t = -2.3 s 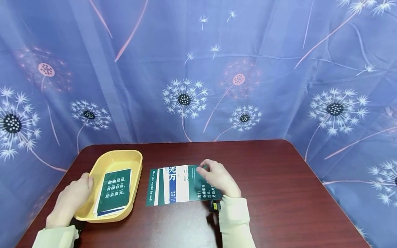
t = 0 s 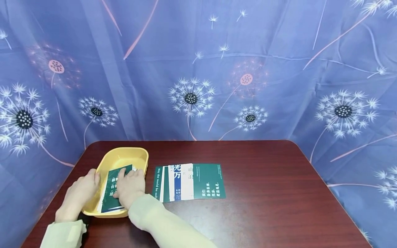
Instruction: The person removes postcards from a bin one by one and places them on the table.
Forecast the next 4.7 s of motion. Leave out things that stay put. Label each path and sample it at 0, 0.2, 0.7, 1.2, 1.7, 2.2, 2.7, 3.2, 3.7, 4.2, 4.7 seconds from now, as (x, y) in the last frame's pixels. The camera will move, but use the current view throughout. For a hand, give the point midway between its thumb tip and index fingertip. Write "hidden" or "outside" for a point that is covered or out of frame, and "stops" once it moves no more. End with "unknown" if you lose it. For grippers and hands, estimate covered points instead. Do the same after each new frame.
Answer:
dark green postcard with three lines of white text: (114, 185) (113, 186) (114, 186) (112, 184) (114, 183) (141, 170) (190, 160) (222, 168) (218, 179) stops
right hand: (119, 182) (120, 179) (125, 175) (123, 178) (123, 177) (151, 163) (203, 154) (232, 168) (229, 179) stops

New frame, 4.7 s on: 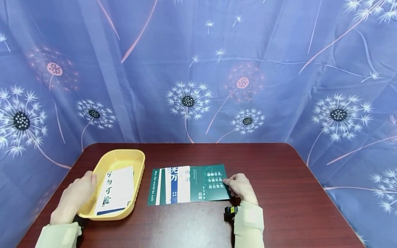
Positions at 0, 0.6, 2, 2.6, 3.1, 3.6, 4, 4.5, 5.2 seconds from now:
white postcard with large green calligraphy: (116, 189) (116, 189) (109, 185) (108, 190) (109, 187) (109, 188) (109, 188) (108, 185) (110, 188)
right hand: (227, 183) (231, 172) (113, 184) (118, 173) (118, 179) (120, 177) (125, 170) (123, 166) (117, 174)

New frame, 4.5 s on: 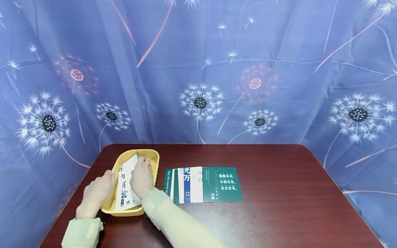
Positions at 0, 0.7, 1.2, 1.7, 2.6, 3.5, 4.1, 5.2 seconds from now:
white postcard with large green calligraphy: (127, 183) (128, 187) (169, 170) (214, 166) (237, 182) stops
right hand: (138, 166) (133, 173) (177, 162) (225, 160) (246, 177) (245, 180) (245, 179) (210, 167)

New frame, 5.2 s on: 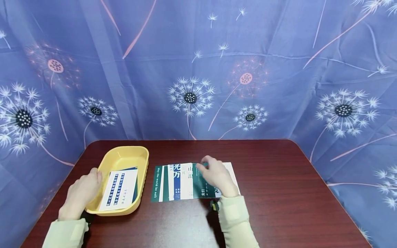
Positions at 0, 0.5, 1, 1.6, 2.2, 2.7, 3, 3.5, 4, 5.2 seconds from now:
white postcard with two blue text columns: (119, 189) (119, 189) (119, 189) (114, 187) (115, 188) (115, 187) (114, 186) (116, 184) (115, 182) (185, 158)
right hand: (201, 164) (154, 178) (126, 184) (120, 180) (120, 186) (121, 180) (122, 176) (127, 176) (126, 175) (199, 154)

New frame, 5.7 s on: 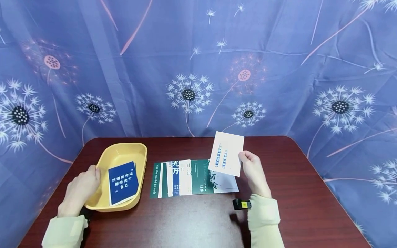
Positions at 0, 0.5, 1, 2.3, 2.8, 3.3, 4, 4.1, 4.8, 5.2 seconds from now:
white postcard with two blue text columns: (226, 154) (236, 171) (234, 174) (230, 175) stops
blue postcard with white text: (123, 183) (123, 183) (123, 183) (123, 183) (123, 183) (123, 183) (123, 183) (123, 183) (123, 183) (120, 169)
right hand: (241, 157) (246, 168) (244, 173) (247, 171) (241, 163) (223, 157) (148, 187) (142, 189) (117, 186) (114, 185)

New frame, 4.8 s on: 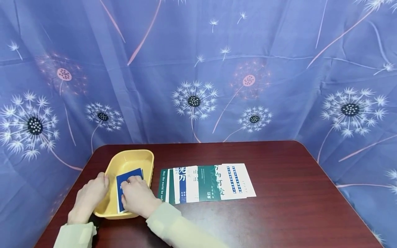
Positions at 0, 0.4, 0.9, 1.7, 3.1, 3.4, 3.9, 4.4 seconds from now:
blue postcard with white text: (127, 178) (127, 176) (128, 178) (123, 184) (119, 184) (122, 179) (168, 154) (193, 160)
right hand: (125, 192) (122, 191) (117, 192) (125, 190) (127, 175) (133, 169) (177, 151) (203, 157)

